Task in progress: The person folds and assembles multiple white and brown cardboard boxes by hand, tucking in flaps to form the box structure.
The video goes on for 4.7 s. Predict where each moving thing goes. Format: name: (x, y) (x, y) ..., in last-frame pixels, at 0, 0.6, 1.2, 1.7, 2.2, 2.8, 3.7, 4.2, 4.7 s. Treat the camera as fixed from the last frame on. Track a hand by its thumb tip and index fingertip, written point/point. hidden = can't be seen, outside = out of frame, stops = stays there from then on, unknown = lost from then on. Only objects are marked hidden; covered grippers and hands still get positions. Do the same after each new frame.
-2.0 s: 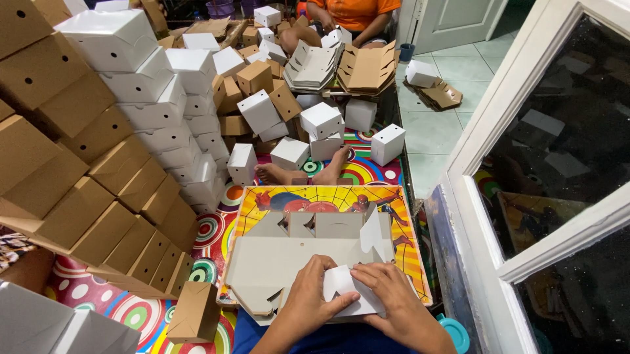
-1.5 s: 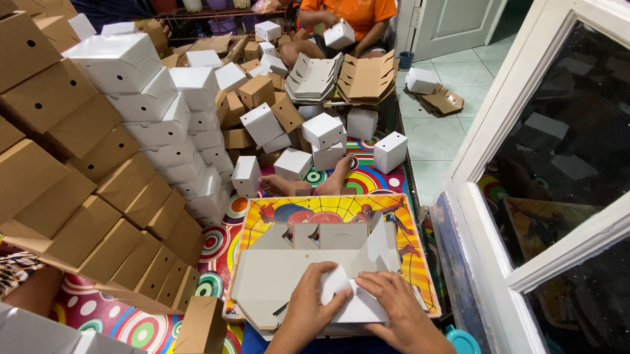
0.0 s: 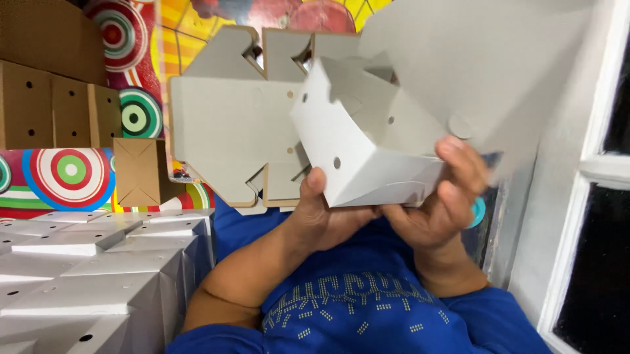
white cardboard box: (379, 138) (361, 97) (353, 103) (334, 106) (341, 137) (354, 139) (348, 163) (358, 124) (366, 111)
left hand: (314, 172)/(384, 151) (305, 157)/(342, 113) (308, 149)/(346, 111) (331, 163)/(348, 113) (366, 198)/(275, 117) (371, 196)/(318, 118) (341, 213)/(304, 91) (353, 174)/(299, 87) (349, 175)/(319, 82)
right hand: (382, 192)/(445, 185) (487, 152)/(509, 120) (382, 146)/(436, 121) (373, 180)/(422, 142) (383, 132)/(368, 113) (416, 110)/(381, 122) (382, 233)/(368, 106) (356, 167)/(410, 76) (355, 163)/(414, 77)

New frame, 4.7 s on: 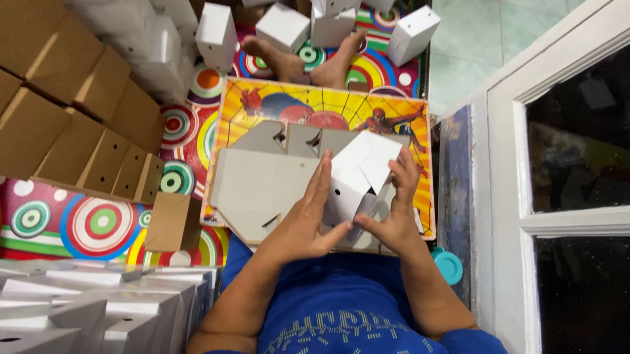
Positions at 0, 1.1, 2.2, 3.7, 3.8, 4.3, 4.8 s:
white cardboard box: (359, 179) (363, 198) hidden hidden hidden hidden hidden
white cardboard box: (285, 182) (285, 182) (285, 182) (314, 183) (314, 182) (318, 184) (329, 168)
left hand: (348, 226)/(328, 157) (326, 222)/(329, 171) (345, 254)/(341, 230) (350, 217)/(343, 223) (350, 219)/(343, 224) (353, 225)/(345, 229) (307, 239)/(295, 217)
right hand: (352, 220)/(392, 160) (394, 201)/(389, 170) (405, 196)/(401, 172) (382, 219)/(381, 223) (381, 219)/(380, 225) (370, 228)/(369, 232) (413, 215)/(428, 202)

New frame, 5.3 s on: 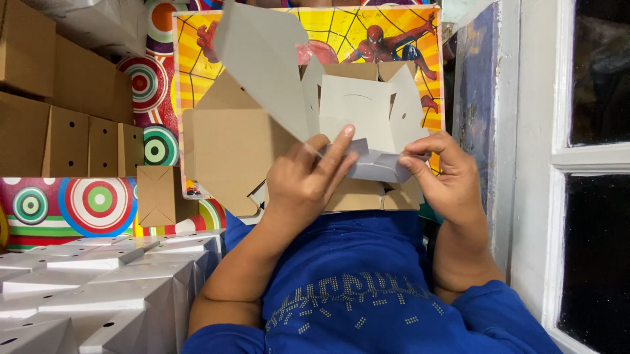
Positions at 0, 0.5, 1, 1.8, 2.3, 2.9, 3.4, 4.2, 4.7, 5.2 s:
white cardboard box: (340, 118) (347, 118) (362, 118) (333, 121) (380, 118) (364, 131) (373, 136) (364, 147) (359, 149) (361, 155)
left hand: (350, 155)/(350, 130) (356, 161)/(356, 132) (374, 185)/(357, 160) (315, 151)/(288, 109) (333, 170)/(345, 153) (336, 168)/(334, 117) (333, 171)/(334, 122) (356, 221)/(348, 158) (328, 152)/(311, 149) (358, 160)/(348, 158)
right hand: (401, 160)/(410, 150) (394, 164)/(401, 161) (389, 166)/(397, 159) (319, 235)/(314, 192) (448, 193)/(465, 153) (412, 142)/(405, 128) (386, 140)/(414, 109) (361, 191)/(371, 135) (356, 197)/(365, 139) (352, 201)/(362, 146)

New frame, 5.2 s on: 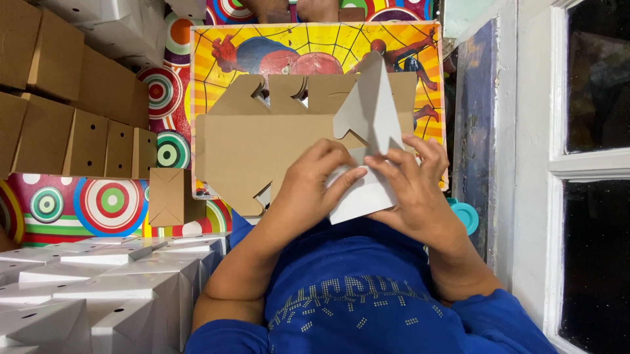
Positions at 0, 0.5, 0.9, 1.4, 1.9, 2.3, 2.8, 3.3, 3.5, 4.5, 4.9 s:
white cardboard box: (366, 167) (363, 153) (346, 136) (348, 130) (336, 140) (356, 153) (355, 162) (361, 166) (360, 167) (343, 145) (346, 141)
left hand: (363, 171)/(353, 169) (309, 164)/(364, 148) (271, 152)/(325, 136) (301, 145)/(341, 142) (299, 140)/(351, 142) (360, 217)/(292, 128) (362, 220)/(309, 147) (361, 218)/(325, 155) (361, 219)/(331, 154) (355, 197)/(295, 123) (345, 204)/(311, 127)
right hand: (357, 212)/(367, 158) (348, 194)/(406, 157) (429, 162)/(483, 124) (383, 160)/(401, 138) (363, 182)/(395, 145) (436, 181)/(424, 135) (408, 143)/(381, 152) (399, 152)/(393, 137) (388, 168)/(392, 133) (353, 191)/(382, 118) (349, 184)/(386, 117)

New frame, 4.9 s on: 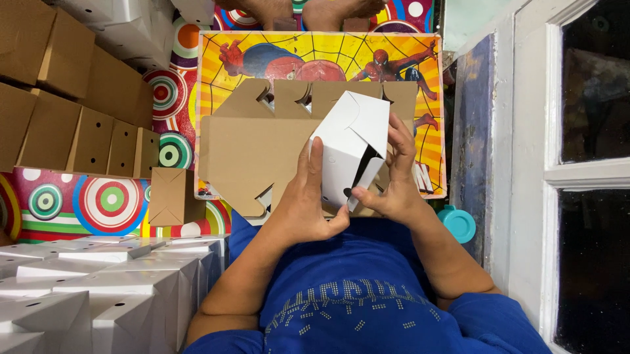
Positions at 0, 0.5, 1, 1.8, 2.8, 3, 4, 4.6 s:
white cardboard box: (349, 149) (363, 158) (388, 190) hidden hidden hidden hidden hidden
brown cardboard box: (271, 149) (271, 149) (271, 149) (271, 149) (299, 153) (295, 156) (289, 150) (268, 132)
left hand: (347, 212)/(316, 135) (352, 209)/(312, 134) (319, 207)/(320, 168) (328, 224)/(328, 199) (296, 169)/(301, 171) (308, 175)/(310, 176) (262, 218)/(260, 208) (251, 211)/(245, 185)
right hand: (351, 192)/(389, 127) (382, 185)/(419, 130) (425, 202)/(425, 152) outside (427, 226)/(419, 184) (397, 179)/(402, 172) (361, 181)/(360, 175) (367, 160)/(371, 152)

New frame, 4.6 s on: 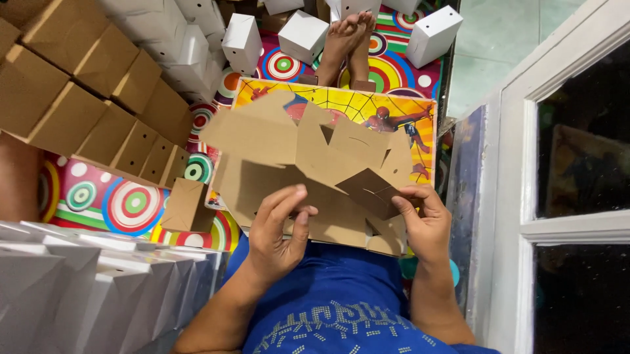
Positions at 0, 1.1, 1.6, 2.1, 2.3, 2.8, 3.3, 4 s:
brown cardboard box: (320, 157) (336, 168) (357, 191) (356, 187) (352, 195) (367, 190) (368, 199) (378, 220)
left hand: (302, 212)/(303, 190) (342, 208)/(345, 187) (352, 221)/(359, 204) (356, 231)/(345, 222) (312, 235)/(313, 223) (327, 231)/(331, 205) (345, 237)/(336, 181) (345, 257)/(347, 204)
right hand: (396, 196)/(400, 190) (387, 215)/(391, 209) (386, 227)/(391, 225) (371, 226)/(378, 216) (457, 221)/(464, 191) (363, 251)/(372, 212) (397, 232)/(407, 226) (386, 229)/(385, 211)

